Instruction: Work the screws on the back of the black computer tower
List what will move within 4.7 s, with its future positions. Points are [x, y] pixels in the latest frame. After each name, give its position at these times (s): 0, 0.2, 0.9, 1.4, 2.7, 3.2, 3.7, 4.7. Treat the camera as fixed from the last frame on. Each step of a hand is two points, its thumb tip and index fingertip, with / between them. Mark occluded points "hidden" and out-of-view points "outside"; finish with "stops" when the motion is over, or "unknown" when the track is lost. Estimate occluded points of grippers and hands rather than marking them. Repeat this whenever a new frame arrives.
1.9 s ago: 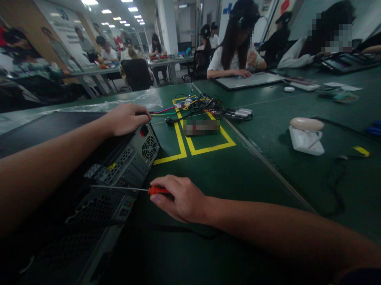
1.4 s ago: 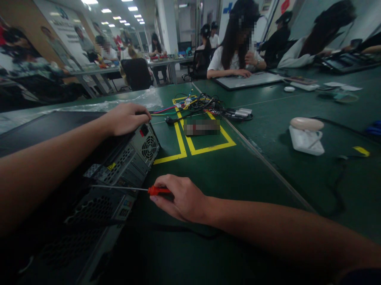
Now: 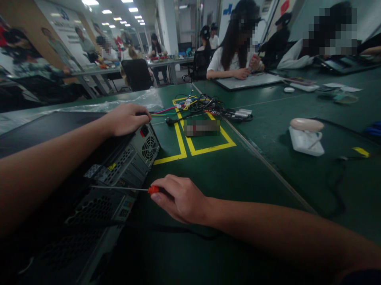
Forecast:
right hand: [151, 197]/[149, 190] [147, 204]/[149, 185] [150, 200]/[151, 189] [149, 201]/[151, 190] [152, 198]/[153, 191] [150, 196]/[149, 186] [149, 201]/[152, 189] [162, 209]/[168, 181]

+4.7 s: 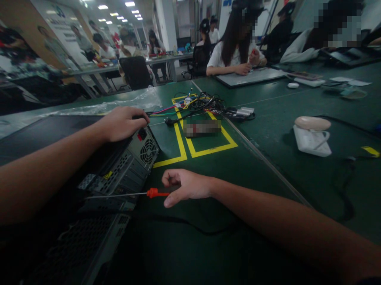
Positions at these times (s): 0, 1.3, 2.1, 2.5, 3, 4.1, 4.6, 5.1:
right hand: [161, 217]/[167, 186] [156, 211]/[162, 194] [148, 208]/[155, 197] [150, 202]/[151, 200] [147, 210]/[149, 199] stops

